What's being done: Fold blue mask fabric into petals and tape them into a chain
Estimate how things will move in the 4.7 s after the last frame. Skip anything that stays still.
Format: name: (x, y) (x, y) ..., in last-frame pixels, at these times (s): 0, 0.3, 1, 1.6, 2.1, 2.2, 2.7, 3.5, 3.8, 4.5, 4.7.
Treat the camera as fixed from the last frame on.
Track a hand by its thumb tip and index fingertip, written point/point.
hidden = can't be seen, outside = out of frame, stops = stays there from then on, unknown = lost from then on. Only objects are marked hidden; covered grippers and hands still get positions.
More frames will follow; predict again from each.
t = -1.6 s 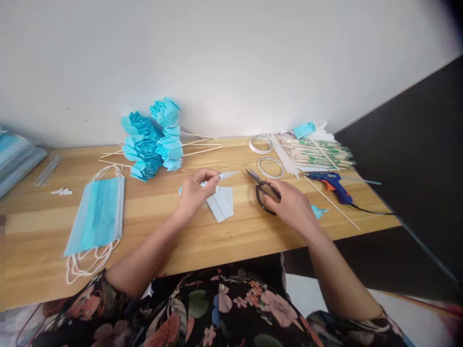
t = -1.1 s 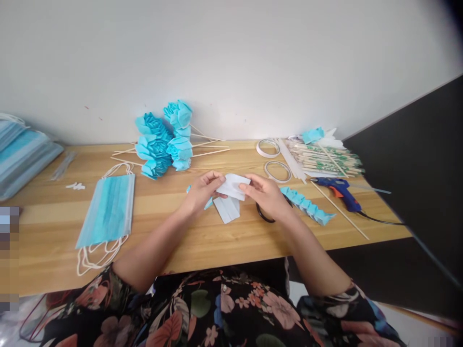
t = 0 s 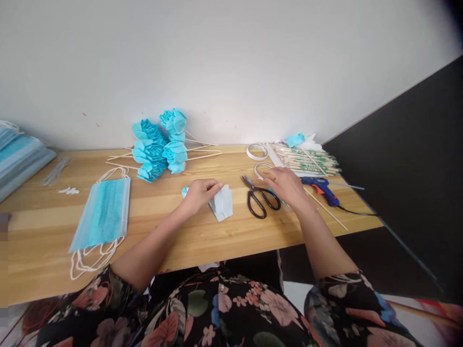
black-handled scissors: (258, 196) (258, 196) (253, 195) (252, 195) (253, 195) (253, 195) (258, 187) (245, 198) (245, 196) (241, 215) (250, 210)
thin white tape roll: (263, 171) (256, 171) (230, 171) (221, 165) (220, 164) (220, 165) (220, 165) (231, 170) (234, 172) (231, 172) (230, 171)
left hand: (224, 185)/(217, 196) (218, 179)/(223, 171) (222, 178)/(223, 184) (212, 168)/(220, 178) (212, 169)/(219, 179) (212, 168)/(219, 179) (211, 169)/(218, 179) (223, 178)/(227, 189) (227, 181)/(229, 191) (224, 179)/(222, 192) (220, 176)/(222, 190)
right hand: (266, 179)/(263, 177) (261, 179)/(259, 181) (259, 197)/(256, 192) (260, 201)/(253, 190) (260, 202)/(256, 193) (259, 201)/(257, 190) (260, 194)/(262, 176) (251, 201)/(228, 200) (247, 196)/(227, 199) (235, 221)/(225, 218) (249, 217)/(232, 213)

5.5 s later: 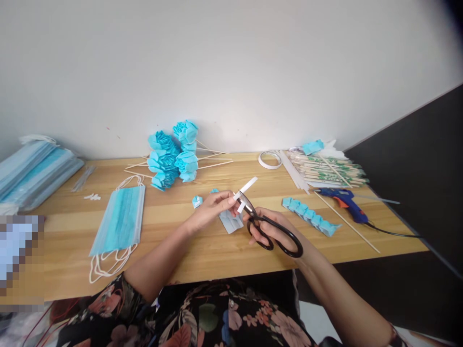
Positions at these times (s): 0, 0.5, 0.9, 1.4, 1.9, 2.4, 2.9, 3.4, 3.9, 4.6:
thin white tape roll: (246, 187) (247, 185) (246, 187) (241, 185) (245, 189) (246, 189) (235, 181) (238, 183) (243, 188) (242, 186)
left hand: (236, 199)/(238, 209) (238, 200)/(236, 208) (237, 195)/(238, 205) (231, 191)/(231, 207) (234, 196)/(236, 209) (235, 201)/(236, 211) (228, 191)/(230, 201) (230, 191)/(228, 205) (234, 197)/(234, 209) (236, 198)/(233, 212)
right hand: (259, 222)/(246, 220) (260, 218)/(244, 220) (254, 230)/(243, 228) (268, 238)/(247, 228) (262, 232)/(242, 225) (260, 228)/(241, 223) (269, 234)/(248, 228) (266, 233)/(246, 227) (263, 229)/(244, 226) (258, 223)/(241, 227)

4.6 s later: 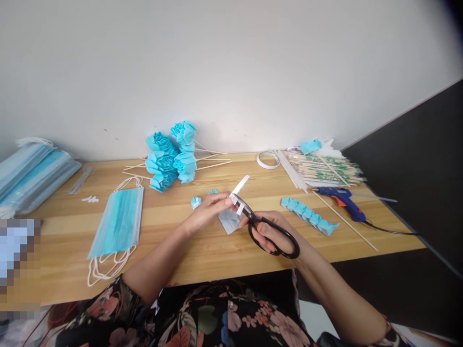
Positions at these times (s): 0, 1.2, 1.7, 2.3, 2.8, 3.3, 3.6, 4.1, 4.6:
thin white tape roll: (240, 186) (243, 186) (241, 185) (241, 191) (241, 189) (248, 194) stops
left hand: (234, 199)/(231, 212) (236, 197)/(234, 210) (232, 193)/(232, 206) (229, 192)/(230, 207) (233, 196)/(235, 206) (237, 203)/(240, 209) (236, 203)/(238, 210) (240, 205)/(241, 212) (241, 207)/(246, 212)
right hand: (256, 224)/(240, 228) (260, 235)/(243, 226) (261, 248)/(237, 231) (267, 232)/(241, 227) (264, 228)/(236, 229) (260, 221)/(234, 224) (260, 219)/(234, 224) (259, 217)/(231, 218) (259, 216)/(235, 226)

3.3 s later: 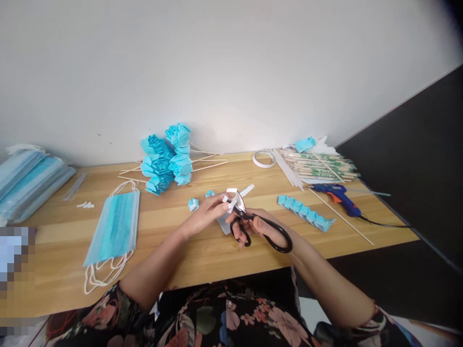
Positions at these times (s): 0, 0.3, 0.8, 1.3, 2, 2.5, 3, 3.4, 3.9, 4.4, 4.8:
black-handled scissors: (252, 222) (251, 221) (250, 217) (251, 216) (262, 214) (341, 224) (351, 263) (293, 260) (260, 225) (254, 231) (254, 231)
thin white tape roll: (244, 194) (244, 193) (246, 195) (246, 195) (245, 191) (247, 182) (261, 181) stops
white fabric rectangle: (225, 226) (225, 226) (225, 226) (225, 226) (225, 226) (225, 226) (225, 226) (225, 226) (225, 226) (225, 226) (216, 215)
small blue fabric petal: hidden hidden hidden hidden hidden hidden (207, 215) (207, 213) (185, 210) (190, 217) (190, 217)
small blue fabric petal: hidden hidden hidden hidden hidden hidden (212, 200) (213, 197) (187, 198) (182, 200) (182, 200)
small blue fabric petal: (193, 204) (193, 204) (193, 204) (193, 204) (193, 204) (193, 204) (193, 204) (189, 206) (183, 207) (178, 209) (180, 208)
left hand: (233, 203)/(236, 209) (232, 203)/(235, 210) (235, 205)/(237, 212) (236, 207)/(242, 212) (235, 204)/(232, 215) (250, 197)/(244, 198) (234, 182)/(237, 168) (215, 220)/(217, 199) (188, 213)/(190, 205) (184, 222)/(185, 196) (186, 215)/(188, 197)
right hand: (256, 220)/(230, 224) (255, 218)/(231, 225) (254, 217)/(227, 219) (254, 216)/(232, 226) (254, 208)/(234, 219) (307, 211)/(291, 196) (337, 237)/(306, 228) (291, 228)/(285, 231) (265, 208)/(262, 212) (233, 199)/(230, 199) (223, 202)/(224, 202)

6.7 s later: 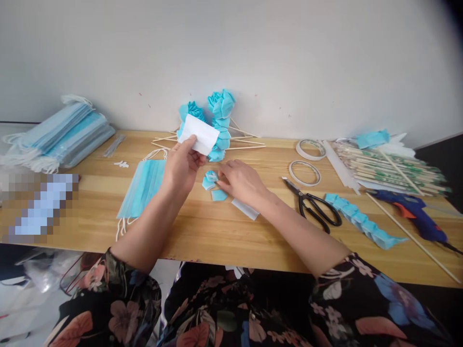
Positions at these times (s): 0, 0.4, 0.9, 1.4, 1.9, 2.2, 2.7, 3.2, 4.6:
white fabric rectangle: (200, 135) (199, 134) (208, 181) (190, 172) (183, 169) (183, 169) (183, 169) (183, 168) (186, 170)
small blue fabric petal: (218, 195) (218, 195) (218, 195) (218, 195) (217, 190) (234, 170) stops
left hand: (198, 133)/(198, 140) (197, 134)/(197, 141) (205, 171)/(204, 181) (184, 165)/(188, 169) (176, 164)/(182, 166) (177, 163)/(184, 165) (176, 165)/(183, 165) (175, 164)/(182, 165) (179, 165)/(187, 162)
right hand: (219, 180)/(220, 177) (231, 172)/(229, 175) (219, 175)/(216, 177) (242, 178)/(238, 175) (223, 188)/(222, 193) (237, 163)/(238, 168) (240, 164)/(231, 164) (208, 180)/(212, 181) (217, 166)/(215, 157)

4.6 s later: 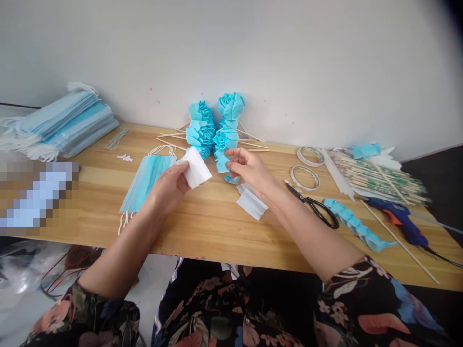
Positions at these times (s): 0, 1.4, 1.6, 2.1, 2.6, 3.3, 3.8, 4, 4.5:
white fabric rectangle: (195, 168) (199, 171) (198, 171) (208, 164) (222, 151) (211, 146) (230, 162) (236, 168) (242, 172)
white fabric rectangle: (252, 204) (252, 204) (252, 204) (253, 205) (262, 213) stops
left hand: (189, 162)/(196, 160) (192, 165)/(199, 164) (193, 166)/(199, 165) (206, 159)/(208, 160) (218, 147)/(222, 146) (205, 143)/(208, 143) (227, 156)/(227, 159) (237, 166)/(233, 169) (243, 174)/(241, 177)
right hand: (226, 165)/(224, 156) (237, 160)/(226, 156) (254, 167)/(244, 160) (258, 197)/(261, 194) (267, 189)/(256, 183) (254, 169)/(244, 166) (259, 161)/(247, 158) (257, 164)/(244, 157) (255, 169)/(251, 153)

